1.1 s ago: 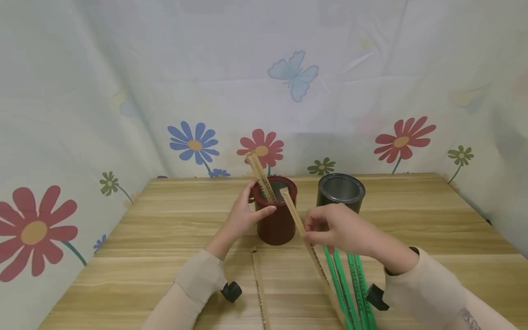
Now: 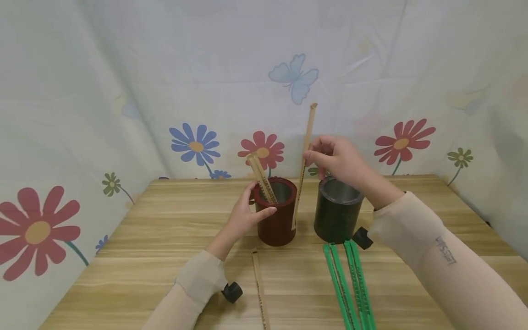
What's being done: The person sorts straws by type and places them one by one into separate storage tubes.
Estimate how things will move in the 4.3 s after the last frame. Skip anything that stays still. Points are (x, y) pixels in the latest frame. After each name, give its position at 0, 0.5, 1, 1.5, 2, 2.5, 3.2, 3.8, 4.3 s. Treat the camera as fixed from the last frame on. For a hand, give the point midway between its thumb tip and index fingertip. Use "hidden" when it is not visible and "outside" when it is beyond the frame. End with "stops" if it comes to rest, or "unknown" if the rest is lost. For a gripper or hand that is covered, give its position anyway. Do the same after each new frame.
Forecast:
brown paper-wrapped straw: (304, 167) (298, 146) (282, 162) (272, 175) (266, 182) (263, 181) hidden hidden hidden
right hand: (299, 157) (294, 141) (277, 160) (269, 179) (268, 189) (265, 191) (267, 184) (274, 183) (277, 208)

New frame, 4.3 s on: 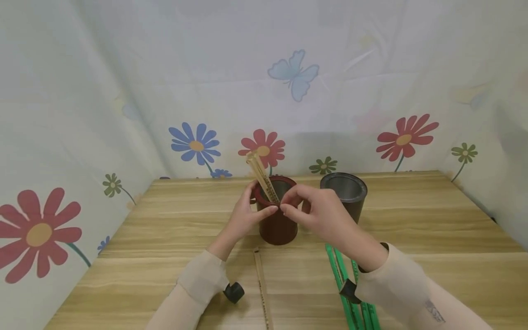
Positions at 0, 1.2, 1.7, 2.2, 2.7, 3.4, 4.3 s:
brown paper-wrapped straw: (262, 292) (262, 292) (265, 295) (264, 296) (266, 296) (274, 297) (293, 281)
right hand: (277, 207) (257, 263) (260, 273) (261, 280) (260, 281) (262, 279) (278, 261)

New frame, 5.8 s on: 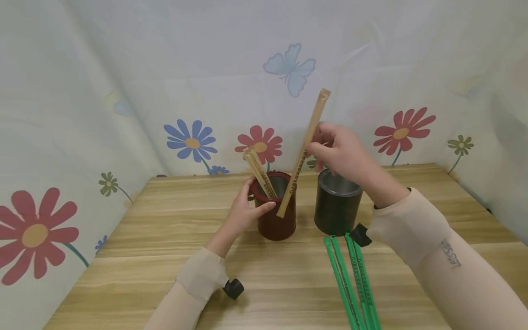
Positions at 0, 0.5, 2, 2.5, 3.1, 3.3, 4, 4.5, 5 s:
brown paper-wrapped straw: (303, 154) (299, 142) (265, 178) (260, 178) (264, 179) hidden hidden hidden hidden
left hand: (261, 188) (261, 188) (262, 189) (261, 189) (261, 189) (261, 190) (264, 190) (243, 186) (303, 230)
right hand: (299, 147) (295, 141) (268, 188) (264, 191) (266, 182) (270, 180) (296, 190) (332, 190) (344, 183)

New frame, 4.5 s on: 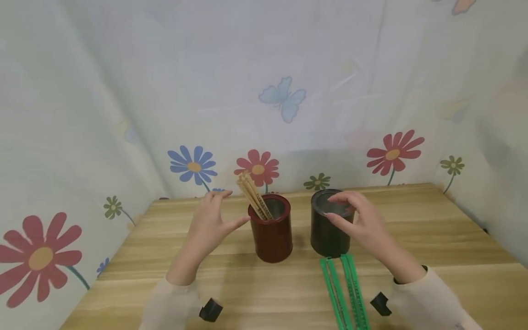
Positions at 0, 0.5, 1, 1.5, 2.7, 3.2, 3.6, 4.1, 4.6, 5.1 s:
green wrapped straw: (333, 298) (333, 298) (333, 298) (334, 298) (330, 298) (338, 293) (353, 274) (329, 204) (319, 179) (325, 190)
left hand: (238, 204) (294, 247) (319, 289) (332, 304) (333, 307) (335, 287) (334, 265) (317, 211) (313, 180) (319, 192)
right hand: (321, 207) (335, 200) stops

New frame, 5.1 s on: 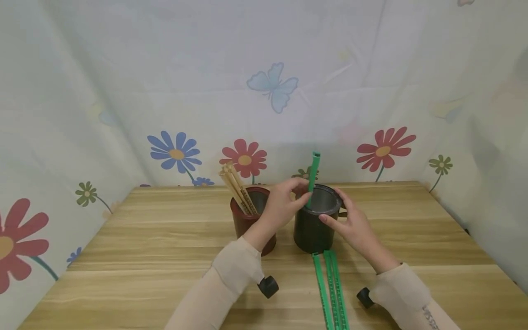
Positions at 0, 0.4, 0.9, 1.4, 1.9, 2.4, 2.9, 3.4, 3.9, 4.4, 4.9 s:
green wrapped straw: (312, 186) (311, 195) (312, 193) (314, 197) (333, 196) stops
left hand: (306, 189) (306, 196) (305, 197) (306, 199) (308, 201) (315, 222) (323, 273) (323, 297) (321, 307) stops

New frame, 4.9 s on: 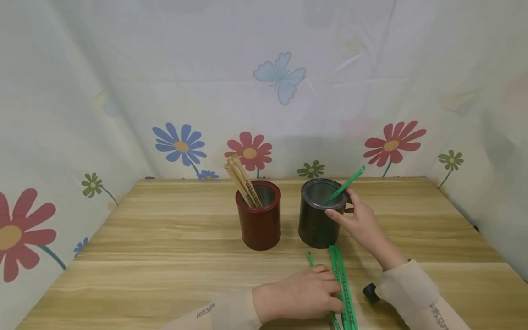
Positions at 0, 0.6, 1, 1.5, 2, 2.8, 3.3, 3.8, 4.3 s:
green wrapped straw: (327, 297) (335, 302) (346, 289) (327, 250) (317, 195) (311, 150) (322, 171) (323, 193) (322, 195)
left hand: (328, 305) (335, 300) (333, 283) (319, 247) (307, 204) (306, 162) (315, 176) (315, 195) (312, 198)

